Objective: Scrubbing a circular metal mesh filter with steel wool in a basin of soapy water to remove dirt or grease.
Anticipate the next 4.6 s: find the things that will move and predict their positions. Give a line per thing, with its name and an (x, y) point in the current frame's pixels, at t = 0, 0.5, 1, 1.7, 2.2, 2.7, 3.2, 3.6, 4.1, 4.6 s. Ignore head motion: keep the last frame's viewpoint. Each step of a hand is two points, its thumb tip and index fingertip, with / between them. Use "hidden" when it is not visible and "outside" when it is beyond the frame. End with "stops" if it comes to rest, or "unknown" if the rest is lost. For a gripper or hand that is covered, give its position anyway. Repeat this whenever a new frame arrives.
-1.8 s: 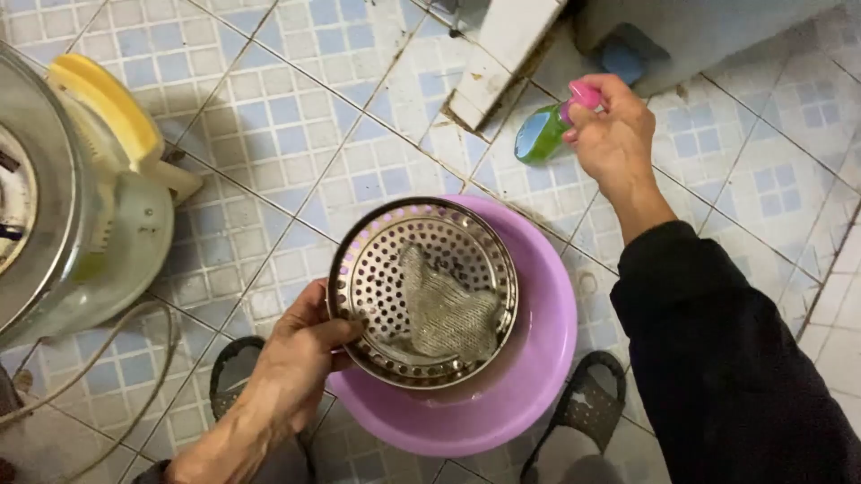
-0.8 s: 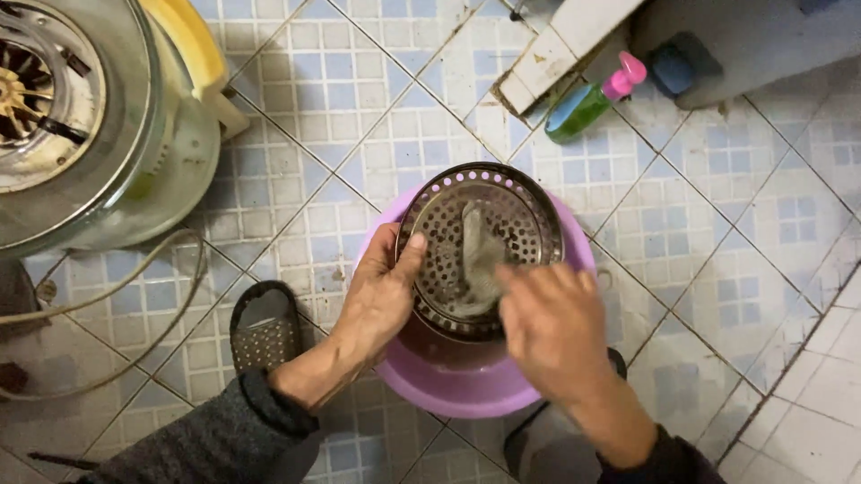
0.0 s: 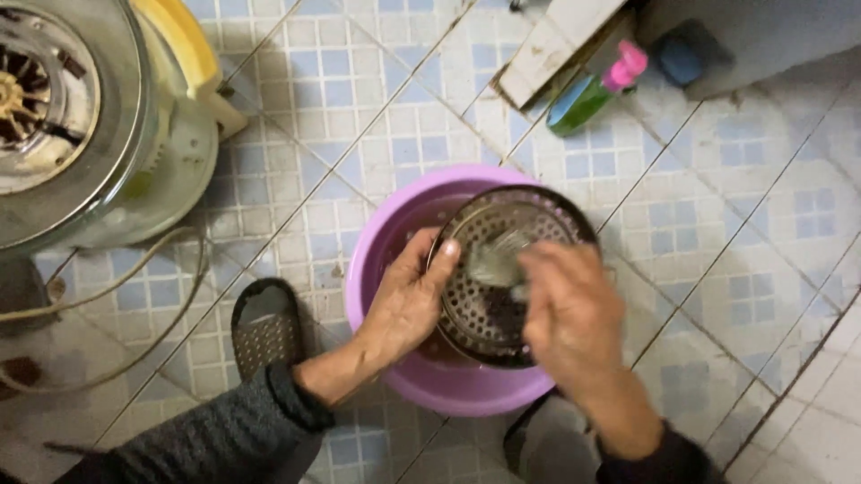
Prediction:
round perforated metal filter: (514, 276) (507, 276) (520, 284) (520, 276) (510, 285) (500, 277) (523, 257) (512, 254) (507, 252) (507, 245)
gray steel wool scouring pad: (498, 261) (489, 245) (484, 272) (471, 309) (504, 234) (534, 219) (483, 227) (560, 203) (553, 209) (557, 249)
left hand: (462, 239)/(477, 248) (450, 234)/(467, 253) (455, 235)/(479, 251) (455, 241)/(475, 245) (457, 242)/(475, 250) (444, 227)/(469, 244) (454, 208)/(476, 215) (445, 215)/(466, 213) (448, 206)/(473, 219) (434, 203)/(460, 200)
right hand: (539, 275)/(517, 265) (515, 263)/(515, 244) (486, 288)/(497, 298) (472, 296)/(471, 272) (496, 277)/(497, 261) (466, 354)/(457, 335) (475, 286)/(469, 270) (550, 235)/(552, 206) (568, 229)/(572, 237) (563, 275)/(572, 286)

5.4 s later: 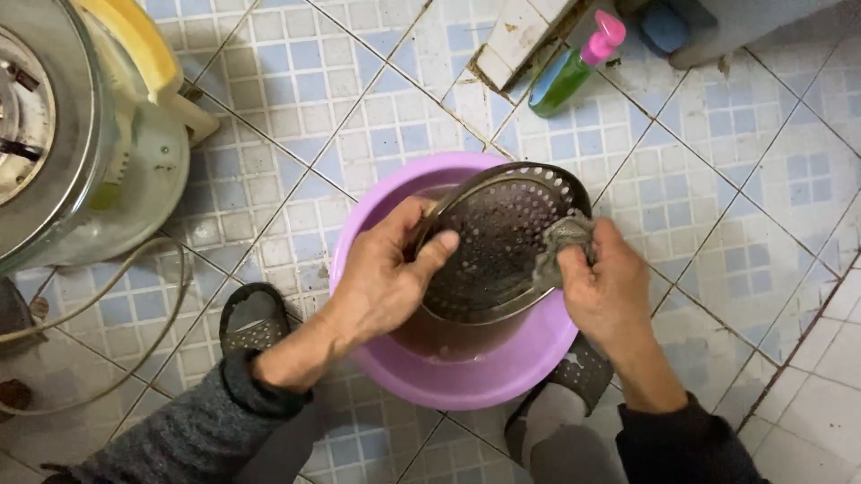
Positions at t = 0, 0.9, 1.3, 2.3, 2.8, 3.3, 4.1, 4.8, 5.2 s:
round perforated metal filter: (502, 243) (481, 206) (492, 211) (486, 224) (517, 265) (488, 265) (489, 239) (479, 266) (482, 262)
gray steel wool scouring pad: (562, 245) (526, 238) (492, 219) (471, 267) (529, 226) (582, 188) (456, 244) (459, 223) (479, 213)
left hand: (455, 239)/(457, 220) (417, 172)/(436, 158) (421, 178)/(440, 164) (406, 185)/(431, 185) (447, 290)/(478, 239) (438, 290)/(449, 247) (437, 198)/(460, 219) (485, 284)/(469, 302) (499, 285)/(483, 295)
right hand: (558, 248)/(570, 257) (523, 231)/(518, 230) (477, 239)/(468, 222) (445, 337)/(453, 291) (580, 297)/(578, 256) (606, 182)/(597, 166) (453, 283)/(453, 274) (472, 241)/(465, 233) (491, 225)/(494, 234)

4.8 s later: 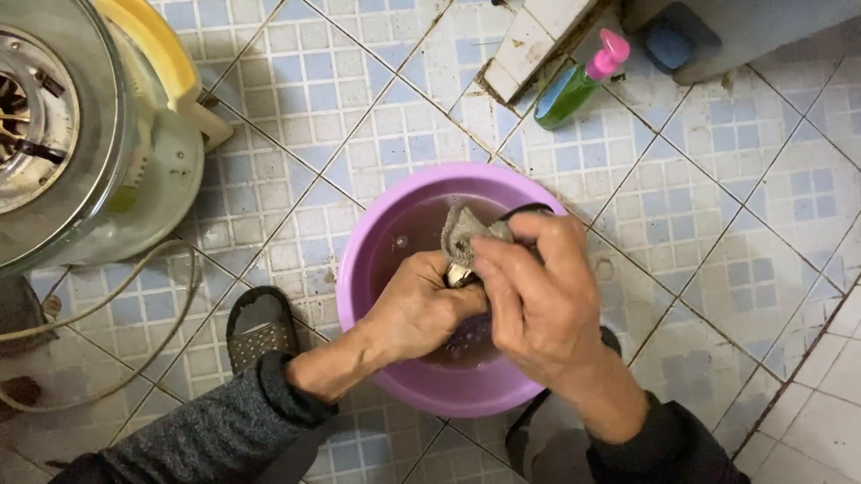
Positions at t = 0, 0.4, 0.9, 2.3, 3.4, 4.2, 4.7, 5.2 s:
round perforated metal filter: (487, 276) (490, 272) (503, 268) (502, 280) (485, 265) (481, 230) (500, 277) (517, 319)
gray steel wool scouring pad: (468, 234) (487, 225) (549, 242) (529, 222) (570, 274) (448, 252) (573, 359) (639, 427)
left hand: (492, 294)/(477, 311) (506, 295)/(491, 305) (491, 310)/(480, 327) (504, 312)/(483, 317) (437, 243)/(449, 243) (423, 209)/(447, 216) (496, 361)/(539, 326) (441, 388)/(352, 206)
right hand: (481, 251)/(474, 243) (500, 236)/(502, 245) (567, 197)/(563, 202) (543, 211)/(541, 231) (582, 207)/(581, 230) (475, 259)/(464, 256) (645, 220)/(547, 218) (615, 332)/(612, 286)

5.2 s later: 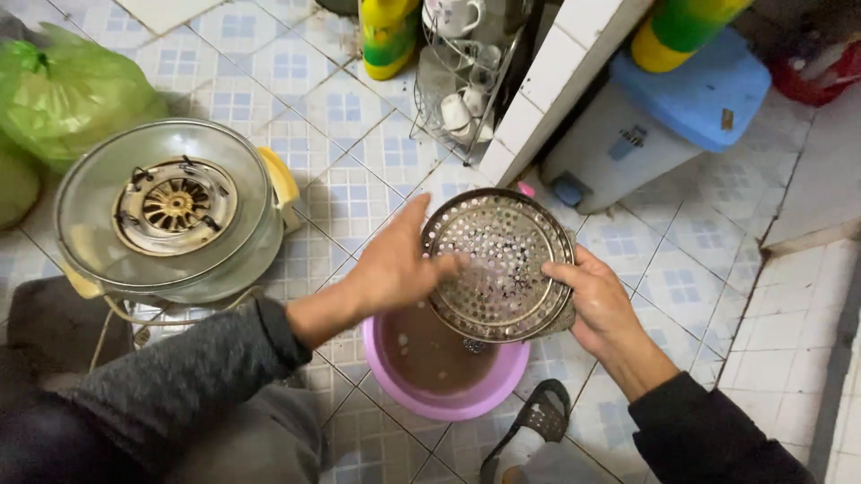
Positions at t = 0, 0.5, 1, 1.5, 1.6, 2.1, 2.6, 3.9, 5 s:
round perforated metal filter: (496, 265) (496, 249) (509, 271) (500, 271) (494, 270) (511, 277) (518, 290) (508, 287) (497, 277)
gray steel wool scouring pad: (558, 320) (583, 249) (479, 279) (469, 253) (498, 224) (472, 237) (490, 230) (469, 282) (511, 238)
left hand: (462, 268)/(425, 199) (443, 234)/(448, 229) (442, 240)/(457, 236) (430, 246)/(450, 239) (419, 242)/(444, 235) (430, 250)/(462, 245) (436, 253)/(474, 253) (448, 254)/(478, 271) (455, 256)/(474, 267)
right hand: (542, 265)/(541, 248) (569, 216)/(574, 224) (491, 315)/(487, 285) (488, 263)/(489, 261) (527, 235)/(520, 222) (464, 254)/(463, 254) (491, 243)/(505, 228) (474, 273)/(472, 275) (516, 250)/(505, 225)

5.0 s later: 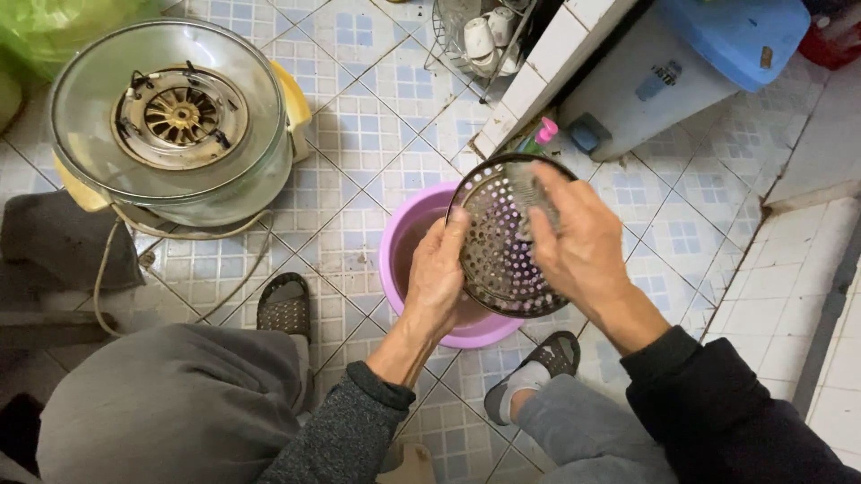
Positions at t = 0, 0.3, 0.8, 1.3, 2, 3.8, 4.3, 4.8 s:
round perforated metal filter: (514, 235) (516, 243) (515, 243) (514, 240) (522, 238) hidden hidden (500, 268)
gray steel wool scouring pad: (529, 195) (498, 228) (535, 201) (494, 250) (506, 227) hidden hidden (560, 199)
left hand: (472, 213)/(488, 226) (472, 230)/(477, 236) (463, 220)/(476, 221) (453, 213)/(463, 213) (461, 215)/(466, 211) (508, 255)/(513, 263) (513, 264)/(514, 264) (446, 241)/(461, 238)
right hand: (534, 208)/(523, 181) (514, 237)/(505, 228) (550, 208)/(541, 204) (510, 289)/(500, 263) (505, 234)/(506, 243) unknown

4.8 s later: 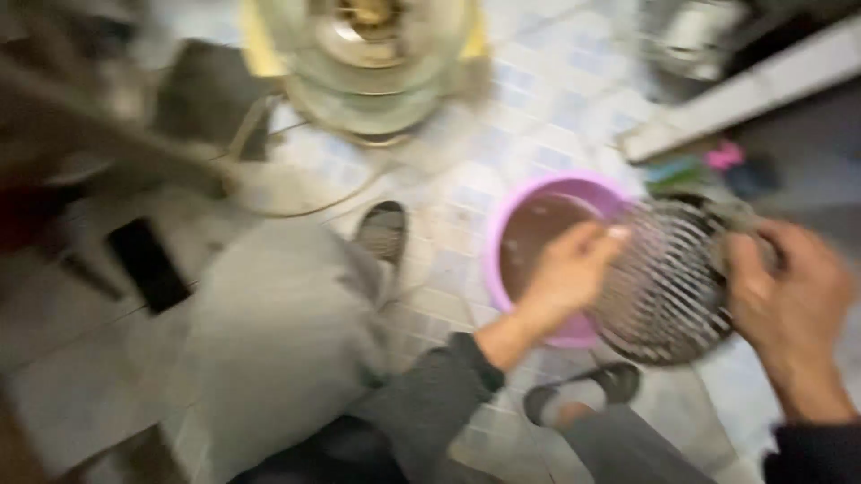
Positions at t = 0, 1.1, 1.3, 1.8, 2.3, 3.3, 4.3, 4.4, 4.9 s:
round perforated metal filter: (666, 280) (665, 264) (664, 288) (654, 291) (650, 280) (671, 232) (528, 186) (525, 185) (513, 180)
gray steel wool scouring pad: (737, 231) (720, 261) (717, 252) (625, 236) (659, 230) (725, 217) outside outside (451, 8)
left hand: (622, 230)/(622, 232) (615, 248)/(622, 239) (623, 277)/(621, 255) (620, 256)/(625, 255) (621, 251)/(620, 249) (617, 194)/(618, 190) (501, 155)/(497, 162) (499, 161)/(495, 167) (491, 168)/(485, 177)
right hand: (734, 239)/(734, 229) (719, 258)/(721, 250) (724, 266)/(721, 261) (653, 236)/(642, 224) (641, 227)/(637, 222) (745, 221)/(762, 192) outside outside (453, 35)/(440, 29)

